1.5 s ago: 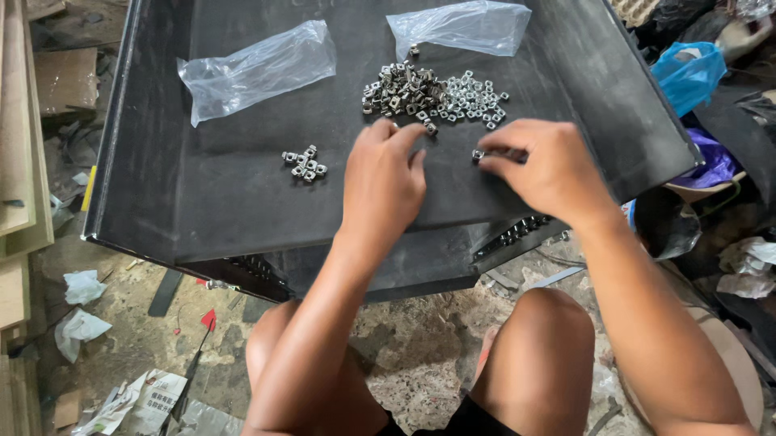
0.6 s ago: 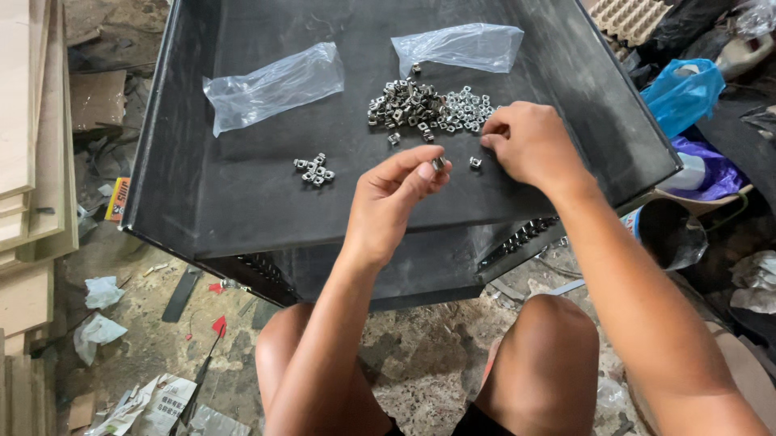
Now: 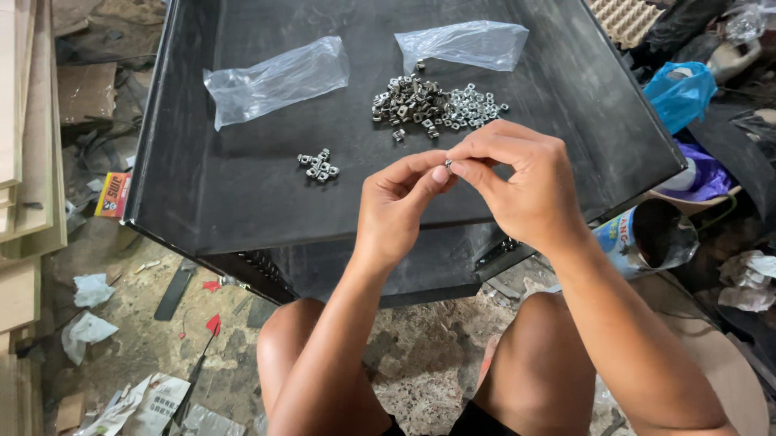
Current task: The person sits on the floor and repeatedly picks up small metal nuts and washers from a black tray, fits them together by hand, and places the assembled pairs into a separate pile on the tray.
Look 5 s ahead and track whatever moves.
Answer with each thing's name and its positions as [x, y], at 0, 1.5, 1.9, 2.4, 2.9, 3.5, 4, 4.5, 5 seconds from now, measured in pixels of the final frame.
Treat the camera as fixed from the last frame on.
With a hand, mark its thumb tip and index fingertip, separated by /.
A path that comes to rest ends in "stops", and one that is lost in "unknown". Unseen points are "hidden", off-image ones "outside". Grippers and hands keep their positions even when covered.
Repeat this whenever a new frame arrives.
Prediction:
metal cage nut clip: [446, 162] [453, 170] [452, 167] hidden hidden hidden hidden hidden [420, 171]
metal cage nut clip: hidden hidden hidden hidden hidden [462, 137] [481, 163] [485, 177] [482, 185]
left hand: [449, 170]/[450, 155] [448, 171]/[452, 154] [453, 169]/[456, 154] [419, 169]/[425, 168] [432, 132]/[429, 142] [459, 149]/[460, 136] [490, 178]/[477, 164] [496, 194]/[483, 179] [493, 202]/[481, 187]
right hand: [456, 155]/[449, 156] [455, 159]/[457, 166] [456, 162]/[456, 167] [504, 135]/[508, 121] [503, 128]/[500, 125] [493, 138]/[493, 133] [495, 158]/[497, 160] [497, 175]/[503, 174] [490, 188]/[494, 177]

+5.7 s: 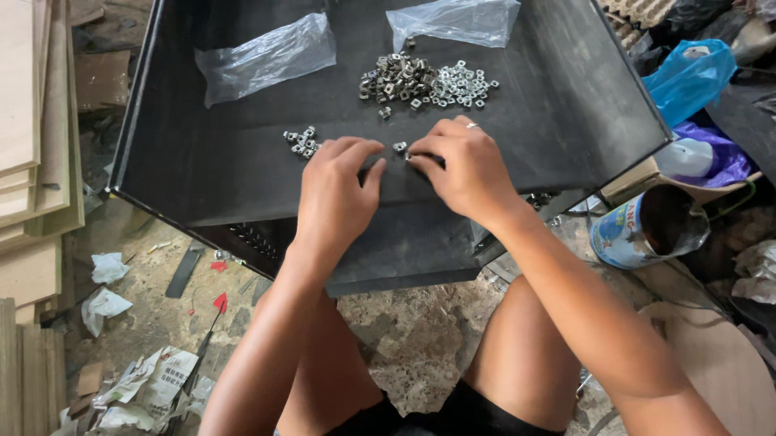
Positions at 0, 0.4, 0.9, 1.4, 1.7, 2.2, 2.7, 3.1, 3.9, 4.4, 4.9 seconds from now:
metal cage nut clip: [399, 147] [399, 147] [377, 149] hidden hidden hidden hidden hidden hidden hidden hidden
metal cage nut clip: [409, 156] [414, 156] [387, 154] hidden hidden hidden hidden hidden hidden hidden hidden
metal cage nut clip: hidden hidden hidden hidden hidden hidden [426, 140] [434, 148] [429, 158] [408, 155] [391, 153]
small square nut: hidden hidden hidden hidden hidden [469, 109] [434, 137] [437, 146] hidden hidden hidden
left hand: [380, 160]/[382, 147] [306, 154]/[304, 127] [277, 152]/[272, 134] [276, 150]/[277, 131] [388, 114]/[382, 104] [391, 125]/[395, 116] [429, 152]/[421, 136] [437, 160]/[427, 149] [434, 167]/[424, 152] [428, 168]/[420, 155] [381, 147]/[389, 140]
right hand: [415, 157]/[412, 148] [493, 147]/[485, 115] [389, 162]/[381, 141] [408, 122]/[405, 94] [484, 113]/[484, 102] [473, 114]/[473, 103] [436, 138]/[434, 131] [445, 148]/[447, 146] [430, 155]/[429, 159] [431, 155]/[431, 161] [442, 133]/[442, 123]

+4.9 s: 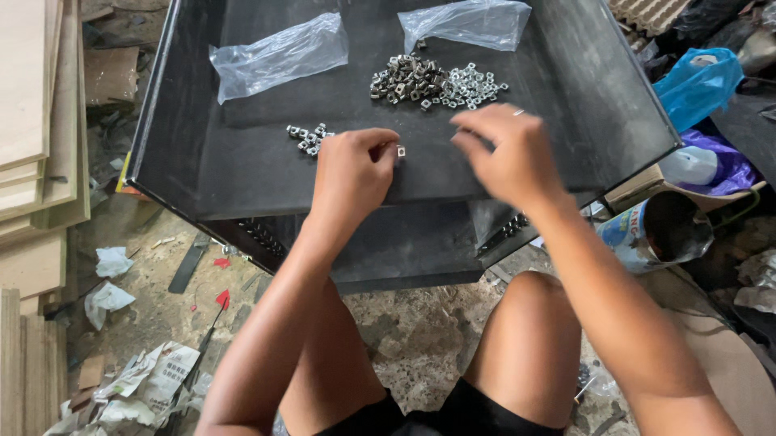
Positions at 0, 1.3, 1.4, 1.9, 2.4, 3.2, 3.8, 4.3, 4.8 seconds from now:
metal cage nut clip: [400, 151] [359, 142] [360, 141] [358, 140] [375, 150] stops
left hand: [390, 146]/[399, 138] [304, 168]/[310, 160] [298, 169]/[305, 161] [345, 143]/[355, 126] [356, 140]/[369, 143] [353, 145]/[344, 138] [357, 144]/[368, 141] [359, 153]/[369, 145] [361, 154]/[369, 146]
right hand: [452, 133]/[452, 123] [359, 153]/[356, 147] [366, 153]/[360, 146] [369, 152]/[364, 143] [375, 153]/[371, 142] [369, 152]/[363, 150] [370, 149]/[368, 144] [362, 158]/[369, 148] [367, 153]/[370, 149]

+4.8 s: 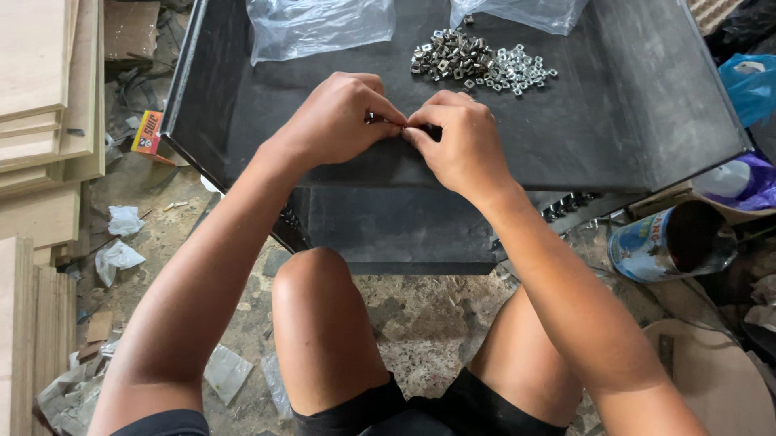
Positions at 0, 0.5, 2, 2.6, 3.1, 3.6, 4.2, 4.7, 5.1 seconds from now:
crumpled clear plastic bag: [321, 25] [321, 25] [339, 26] [333, 25] stops
metal cage nut clip: [404, 128] hidden [373, 110] [373, 110] hidden hidden hidden hidden hidden
bunch of silver cage nuts: [345, 108] [345, 108] [345, 108] [345, 108] [340, 118] [367, 121] stops
left hand: [399, 130]/[408, 123] [409, 127]/[379, 140] [329, 18]/[343, 3] [323, 38]/[333, 2] [308, 44]/[320, 36] [331, 60]/outside [470, 92]/[464, 90] [502, 102]/[506, 101] [507, 99]/[509, 99]
right hand: [405, 130]/[408, 126] [408, 131]/[409, 126] [513, 104]/[512, 97] [350, 136]/[373, 72] [325, 120]/[320, 113] [470, 70]/[472, 55] [534, 89]/[531, 85] [533, 93]/[531, 88] [527, 102]/[529, 96]

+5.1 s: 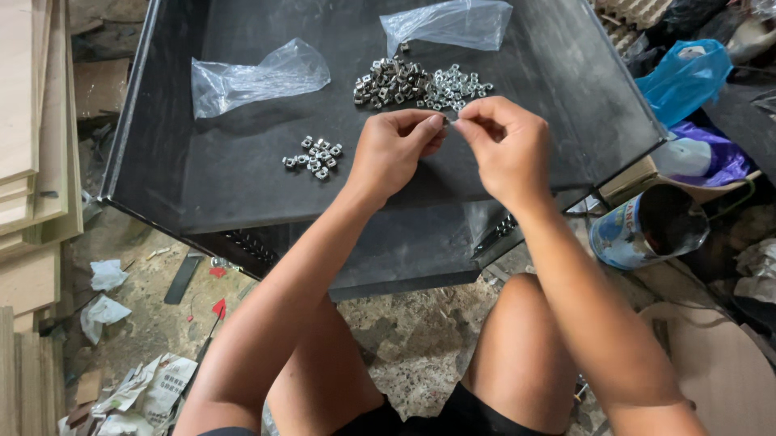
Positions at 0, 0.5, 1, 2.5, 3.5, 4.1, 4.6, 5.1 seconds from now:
metal cage nut clip: [443, 120] [440, 120] [451, 130] [482, 131] stops
metal cage nut clip: hidden hidden hidden hidden hidden [448, 124] [440, 135] [438, 136]
small square nut: hidden hidden hidden hidden [482, 59] [453, 122] [442, 134] hidden
left hand: [441, 119]/[445, 118] [438, 119]/[446, 122] [446, 127]/[449, 142] [428, 67]/[436, 68] [446, 95]/[435, 96] [453, 131]/[448, 116] [438, 138]/[435, 124] [438, 136]/[437, 125]
right hand: [460, 120]/[460, 114] [439, 118]/[443, 119] [453, 135]/[452, 130] [493, 78]/[492, 79] [487, 59]/[482, 65] [452, 129]/[461, 119] [440, 131]/[445, 135] [438, 128]/[441, 136]

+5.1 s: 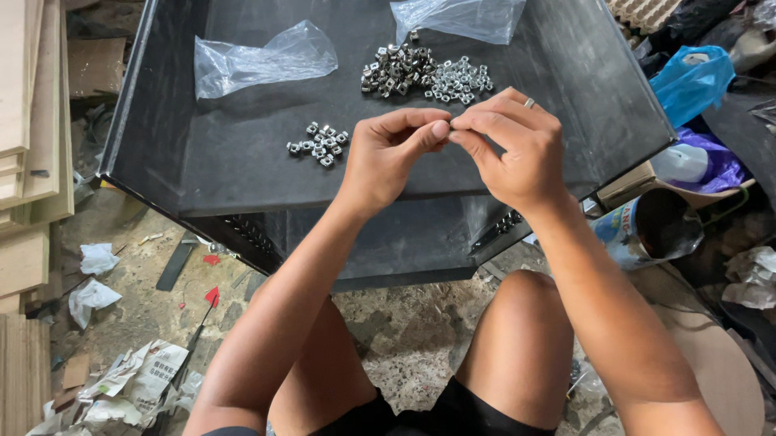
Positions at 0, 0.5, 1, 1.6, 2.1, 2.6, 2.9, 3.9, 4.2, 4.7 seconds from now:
metal cage nut clip: [450, 126] hidden hidden [448, 157] [454, 160] [449, 158] [445, 150] stops
small square nut: hidden hidden hidden hidden hidden hidden hidden [511, 144] [504, 140] [476, 123]
left hand: [450, 126]/[448, 116] [444, 119]/[446, 115] [446, 118]/[449, 124] [446, 147]/[457, 149] [451, 160]/[467, 161] [442, 156]/[457, 157] [439, 149]/[454, 153] [404, 149]/[410, 135] [419, 154]/[418, 137] [471, 143]/[469, 120]
right hand: [451, 118]/[454, 126] [443, 123]/[447, 124] [449, 122]/[450, 132] [446, 150]/[447, 146] [450, 161]/[457, 157] [443, 156]/[447, 156] [438, 148]/[444, 148] [514, 151]/[509, 123] [510, 138]/[503, 131] [479, 124]/[476, 119]

